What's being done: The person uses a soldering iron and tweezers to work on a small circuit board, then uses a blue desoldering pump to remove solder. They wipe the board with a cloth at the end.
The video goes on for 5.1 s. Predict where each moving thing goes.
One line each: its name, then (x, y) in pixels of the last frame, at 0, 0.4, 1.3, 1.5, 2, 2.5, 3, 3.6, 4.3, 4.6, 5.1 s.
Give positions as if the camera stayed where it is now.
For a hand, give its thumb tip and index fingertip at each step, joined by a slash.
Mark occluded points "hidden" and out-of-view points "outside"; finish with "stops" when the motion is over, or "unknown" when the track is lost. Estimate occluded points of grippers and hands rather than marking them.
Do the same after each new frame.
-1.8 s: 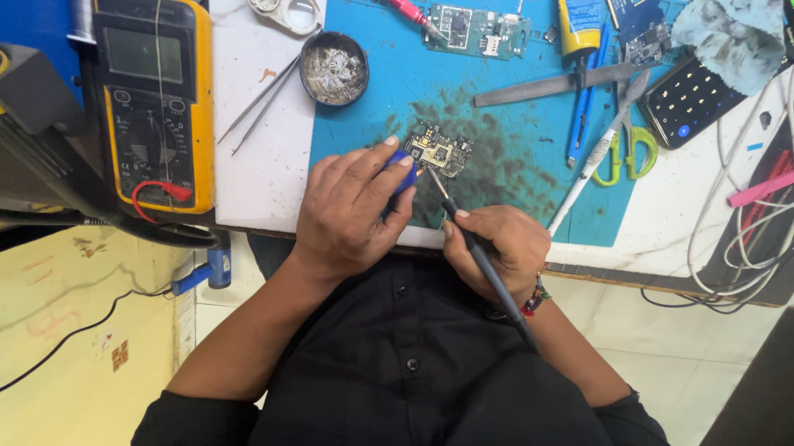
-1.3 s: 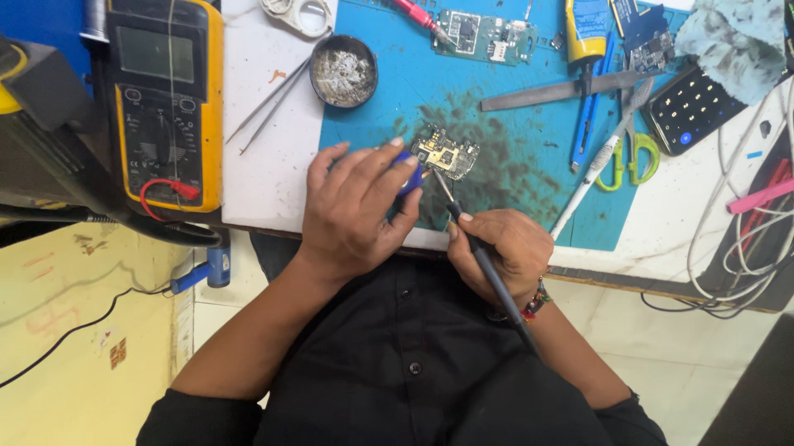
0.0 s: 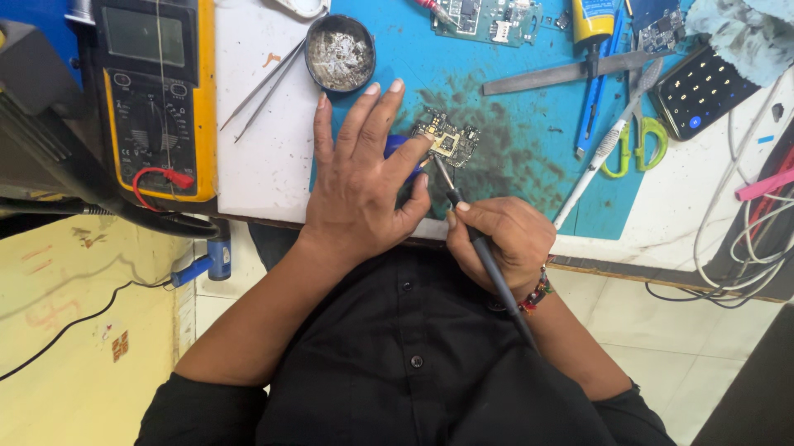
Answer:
grey soldering iron: (475, 237) (474, 237) (476, 238) (476, 238) (477, 237) (480, 237) (479, 238) (475, 241) (477, 235) (487, 237) (507, 231)
round blue plastic tool: (404, 156) (403, 157) (403, 158) (403, 158) (402, 158) (403, 161) (411, 146) (414, 127) (411, 127) (412, 128) (424, 148)
left hand: (424, 181)/(424, 142) (424, 179)/(424, 142) (424, 180)/(423, 142) (424, 180)/(423, 141) (423, 182)/(422, 143) (421, 179)/(405, 132) (418, 170)/(410, 141) (421, 149)/(418, 122) (417, 151)/(412, 124) (418, 152)/(412, 126) (426, 169)/(421, 141)
right hand: (453, 213)/(463, 209) (452, 214)/(462, 209) (456, 213)/(465, 209) (455, 214)/(465, 210) (458, 214)/(468, 209) (461, 213)/(472, 211) (462, 212)/(472, 210) (456, 211)/(466, 210) (456, 209)/(467, 205) (469, 210)/(483, 207) (488, 206)/(506, 198)

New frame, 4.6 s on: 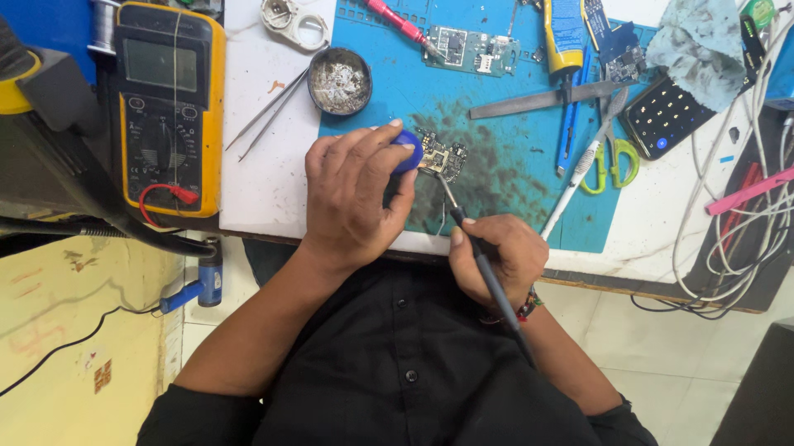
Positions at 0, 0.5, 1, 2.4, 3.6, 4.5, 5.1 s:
grey soldering iron: (476, 251) (495, 246) (484, 262) stops
round blue plastic tool: (404, 151) (416, 169) (420, 180) (423, 191) stops
left hand: (410, 173)/(405, 149) (418, 188)/(414, 162) (426, 198)/(418, 167) (440, 213)/(431, 168) stops
right hand: (459, 227)/(472, 223) (477, 223)/(493, 215) (466, 238)/(482, 235) (461, 233)/(473, 232) stops

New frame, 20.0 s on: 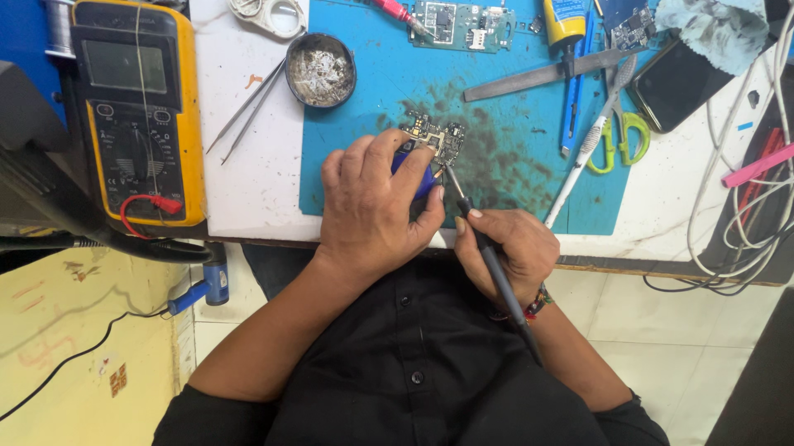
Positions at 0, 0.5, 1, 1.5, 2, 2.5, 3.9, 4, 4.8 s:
grey soldering iron: (484, 245) (483, 245) (483, 246) (484, 246) (484, 247) (496, 250) (498, 255) (502, 249) (487, 241)
round blue plastic tool: (414, 175) (415, 175) (414, 175) (414, 176) (414, 175) (412, 175) (229, 101) stops
small black and gold circuit board: (433, 140) (433, 139) (433, 139) (433, 141) (434, 142) (430, 140) (422, 157) stops
left hand: (438, 194)/(428, 150) (438, 194)/(427, 149) (437, 193)/(427, 150) (437, 192)/(427, 149) (437, 194)/(427, 150) (426, 194)/(410, 148) (415, 187)/(400, 142) (414, 187)/(397, 143) (410, 185)/(400, 151)
right hand: (463, 220)/(473, 215) (463, 220)/(473, 215) (463, 220)/(473, 215) (464, 221)/(474, 216) (465, 222)/(475, 218) (479, 219)/(496, 217) (476, 222)/(493, 218) (476, 217)/(494, 212) (465, 213)/(480, 211)

